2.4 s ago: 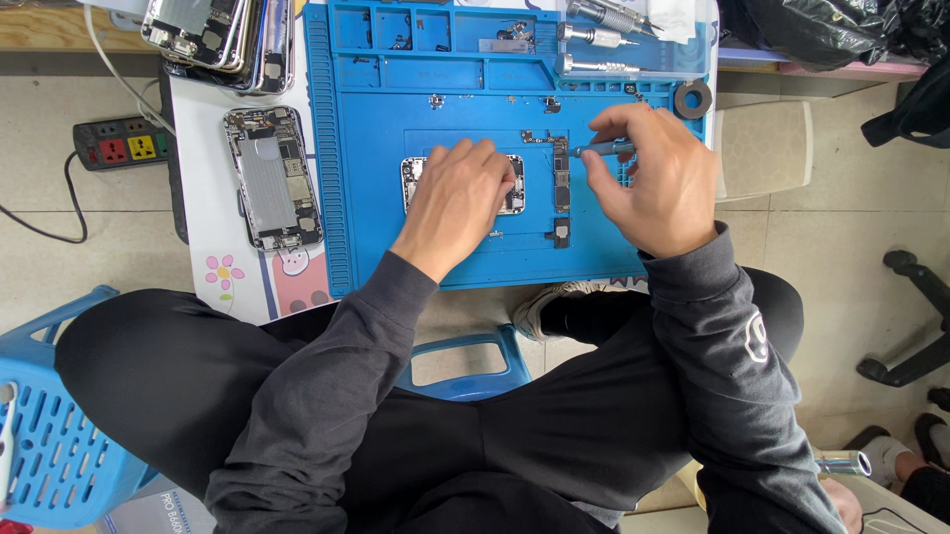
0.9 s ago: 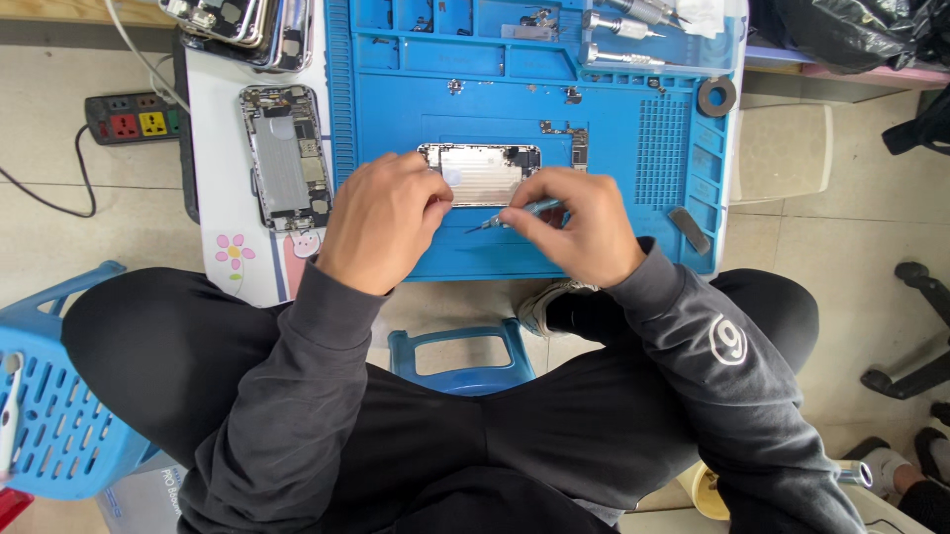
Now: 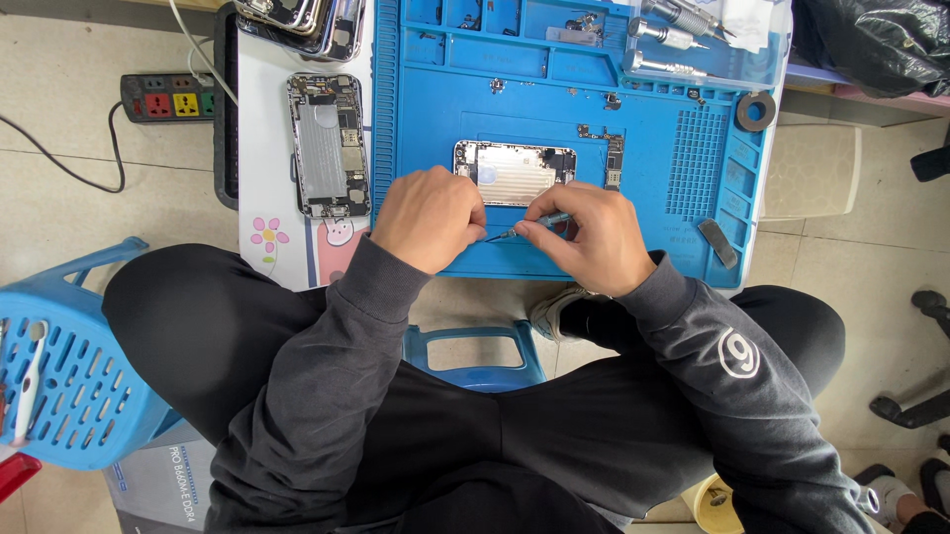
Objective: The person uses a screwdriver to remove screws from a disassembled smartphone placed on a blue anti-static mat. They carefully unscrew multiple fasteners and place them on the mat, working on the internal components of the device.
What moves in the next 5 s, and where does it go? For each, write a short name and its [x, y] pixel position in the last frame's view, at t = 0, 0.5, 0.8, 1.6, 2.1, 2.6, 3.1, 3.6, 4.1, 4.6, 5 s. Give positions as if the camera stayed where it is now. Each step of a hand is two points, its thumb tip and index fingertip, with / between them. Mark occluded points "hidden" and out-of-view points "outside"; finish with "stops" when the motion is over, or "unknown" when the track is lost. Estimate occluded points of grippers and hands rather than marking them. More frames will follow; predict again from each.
teal and silver precision screwdriver: [534, 225] [536, 225] [536, 224] [541, 221] [604, 184] [622, 177] [620, 177] [616, 179] [623, 177] [526, 239] [521, 245]
left hand: [473, 225]/[467, 238] [476, 227]/[474, 232] [476, 224]/[471, 233] [475, 219]/[465, 236] [481, 212]/[480, 223] [525, 200]/[519, 200] [528, 197]/[518, 200] [528, 199]/[518, 200] [521, 195]/[511, 193] [457, 216]/[447, 229] [467, 223]/[460, 235]
right hand: [524, 219]/[531, 220] [524, 221]/[532, 220] [525, 221]/[532, 221] [533, 218]/[538, 218] [584, 182]/[596, 174] [599, 172]/[607, 176] [599, 172]/[606, 178] [595, 174]/[601, 180] [599, 168]/[603, 177] [511, 238]/[517, 238] [507, 244]/[509, 245]

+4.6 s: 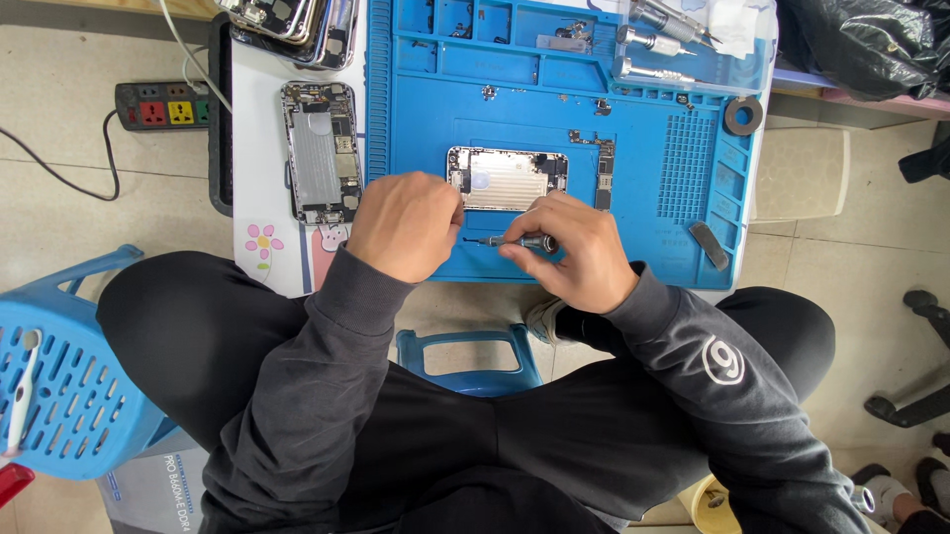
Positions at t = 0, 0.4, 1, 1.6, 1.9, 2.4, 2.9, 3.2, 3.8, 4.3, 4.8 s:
teal and silver precision screwdriver: [520, 242] [515, 248] [514, 248] [514, 251] [515, 249] [525, 243] [549, 224] [558, 218] [556, 218] [563, 212] [580, 196]
left hand: [452, 220]/[442, 233] [461, 226]/[455, 238] [463, 226]/[454, 239] [465, 225]/[453, 241] [463, 224]/[452, 241] [465, 226]/[452, 239] [460, 230]/[452, 242] [461, 230]/[454, 240] [466, 229]/[456, 237] [464, 231]/[456, 238] [468, 205]/[458, 230]
right hand: [505, 241]/[511, 241] [501, 247]/[503, 248] [498, 247]/[498, 247] [499, 249]/[497, 249] [498, 250]/[497, 247] [505, 245]/[505, 245] [525, 223]/[525, 223] [534, 214]/[535, 212] [534, 215]/[536, 213] [541, 208]/[542, 205] [561, 193]/[564, 192]

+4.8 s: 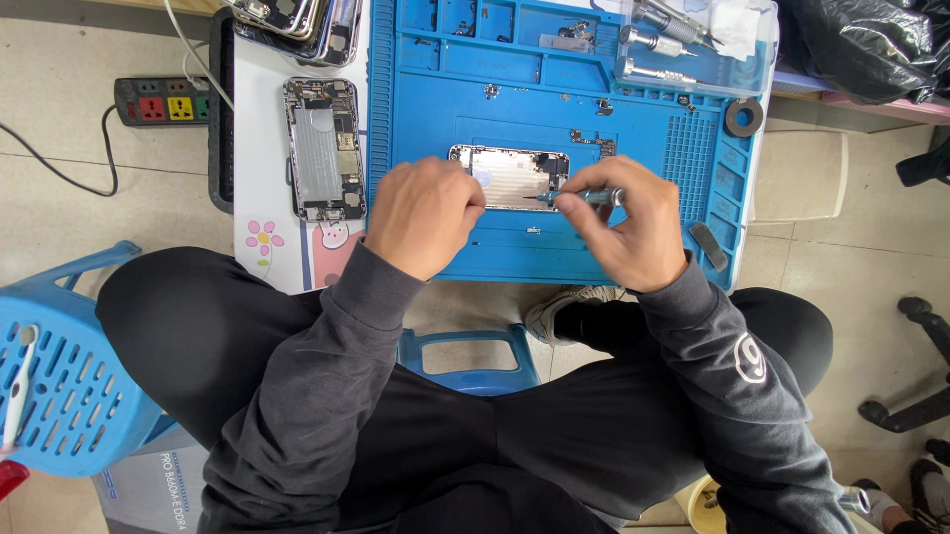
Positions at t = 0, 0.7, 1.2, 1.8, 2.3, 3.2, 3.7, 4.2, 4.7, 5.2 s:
teal and silver precision screwdriver: [582, 196] [617, 170] [606, 171] [603, 173] [602, 173] [583, 162] [587, 166] [591, 170] [595, 174] [596, 178]
left hand: [469, 204]/[459, 229] [542, 215]/[543, 203] [549, 221]/[548, 201] [552, 224]/[549, 201] [551, 225]/[549, 199] [537, 243]/[550, 199] stops
right hand: [563, 193]/[566, 192] [618, 148]/[614, 164] [587, 160]/[594, 170] [583, 162]/[589, 171] [583, 165]/[596, 162] [580, 164]/[566, 145] [574, 161]/[571, 144] [580, 165]/[577, 151] stops

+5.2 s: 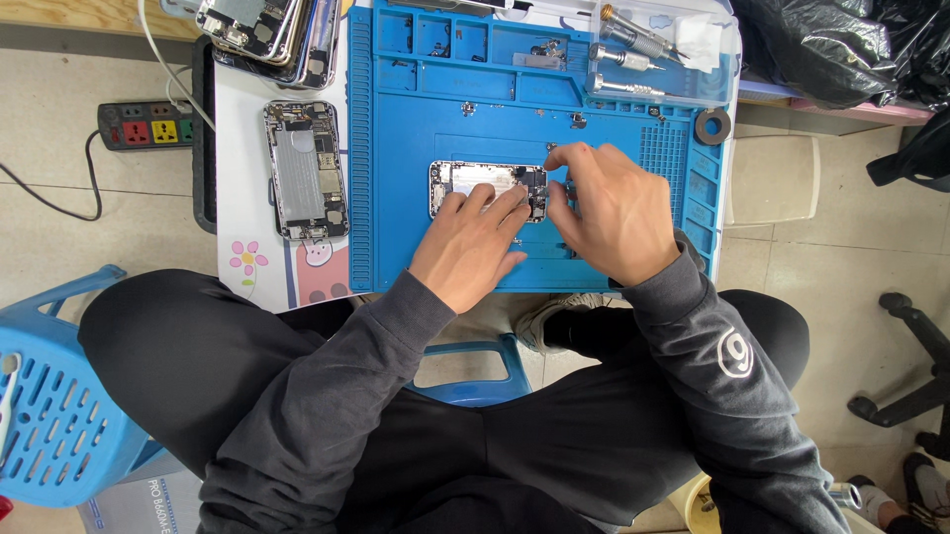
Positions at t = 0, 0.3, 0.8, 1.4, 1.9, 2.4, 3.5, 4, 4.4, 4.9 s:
teal and silver precision screwdriver: [570, 188] [571, 185] [567, 186] [569, 185] [571, 188] [571, 183] [520, 219] stops
left hand: [521, 250]/[524, 214] [522, 251]/[524, 213] [521, 250]/[523, 212] [523, 251]/[524, 213] [521, 252]/[524, 214] [521, 251]/[525, 214] [479, 222]/[459, 219] [486, 230]/[466, 220] stops
right hand: [557, 178]/[553, 164] [556, 174]/[553, 162] [554, 175]/[552, 161] [554, 176]/[551, 164] [554, 184]/[556, 166] [561, 187]/[569, 166] [514, 224]/[517, 204] stops

